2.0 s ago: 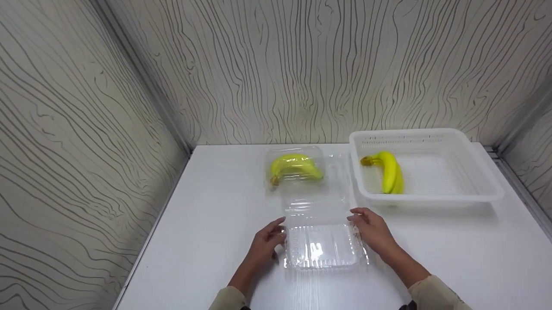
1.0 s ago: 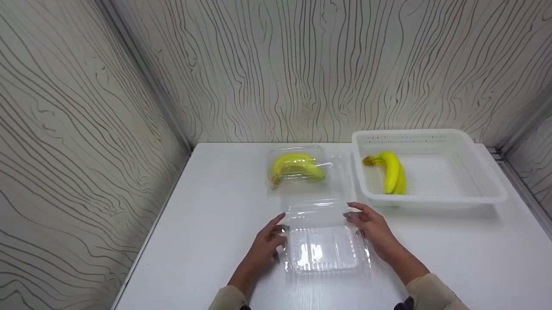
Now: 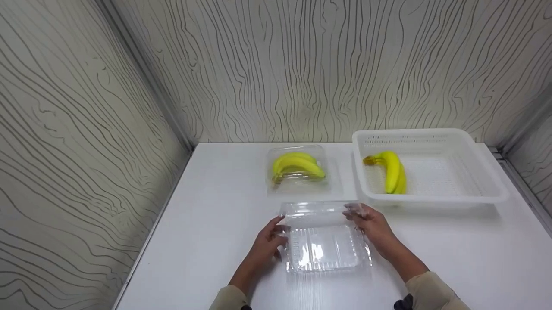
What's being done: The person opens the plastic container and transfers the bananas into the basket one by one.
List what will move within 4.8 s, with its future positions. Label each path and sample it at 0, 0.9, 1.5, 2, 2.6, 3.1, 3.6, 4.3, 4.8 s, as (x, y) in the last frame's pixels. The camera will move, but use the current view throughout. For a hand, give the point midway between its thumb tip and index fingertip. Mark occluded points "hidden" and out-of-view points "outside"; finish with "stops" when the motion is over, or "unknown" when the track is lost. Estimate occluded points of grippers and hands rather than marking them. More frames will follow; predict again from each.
left hand: (293, 232) (294, 235) (293, 235) (289, 233) (291, 233) (292, 235) (290, 241) (291, 245) (291, 246)
right hand: (355, 218) (363, 222) (361, 221) (357, 222) (362, 219) (364, 222) (363, 229) stops

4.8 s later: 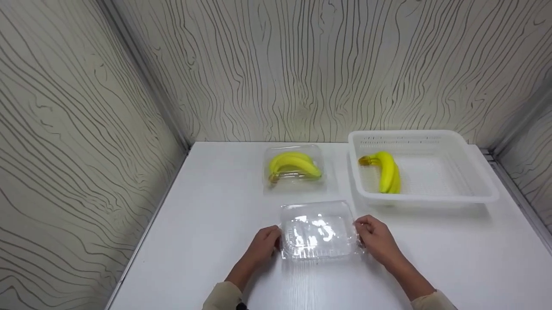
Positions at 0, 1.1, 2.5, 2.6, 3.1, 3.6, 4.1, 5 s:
empty clear plastic clamshell container: (318, 231) (317, 230) (318, 226) (318, 226) (318, 223) (314, 222) (313, 222) (309, 220)
left hand: (287, 244) (287, 242) (294, 264) (295, 263) (292, 257) (289, 254) (278, 227) (286, 222)
right hand: (361, 231) (360, 231) (361, 238) (361, 238) (361, 237) (358, 234) (357, 223) (346, 222)

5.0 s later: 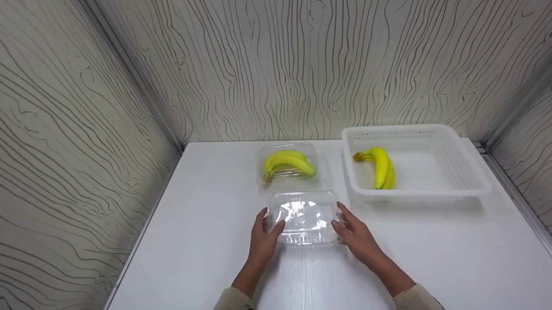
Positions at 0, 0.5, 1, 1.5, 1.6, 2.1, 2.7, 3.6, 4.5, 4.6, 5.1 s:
empty clear plastic clamshell container: (304, 218) (296, 219) (289, 221) (271, 221) (268, 220) (253, 219) (239, 215) (220, 194) (225, 178) stops
left hand: (281, 221) (273, 221) (267, 225) (250, 225) (247, 225) (232, 227) (217, 226) (200, 206) (201, 194) (201, 200) (237, 206)
right hand: (341, 219) (330, 220) (324, 226) (333, 232) (334, 233) (334, 241) (332, 251) (329, 255) (331, 249) stops

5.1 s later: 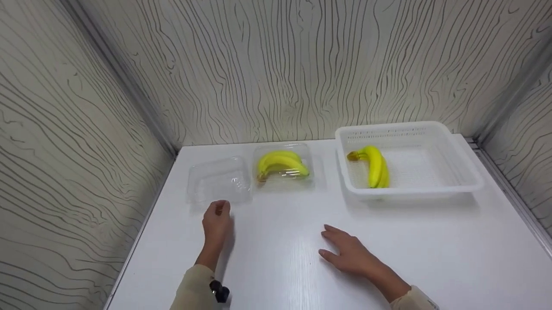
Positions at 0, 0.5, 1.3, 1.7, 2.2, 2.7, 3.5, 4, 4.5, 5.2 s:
clear plastic container with bananas: (282, 165) (282, 165) (282, 165) (282, 165) (285, 162) (288, 165) (301, 193) (309, 208) stops
left hand: (233, 209) (237, 198) (260, 194) (267, 188) (263, 181) (269, 186) (277, 218) (285, 236) (285, 231) (287, 224)
right hand: (327, 250) (327, 251) (327, 219) (327, 183) (318, 181) (321, 185) (337, 218) (348, 231) (342, 227) (322, 225)

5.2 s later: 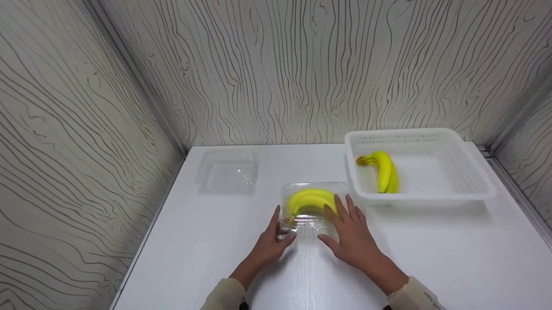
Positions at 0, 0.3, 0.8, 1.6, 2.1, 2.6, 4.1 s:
right hand: (329, 228) (320, 228) (318, 227) stops

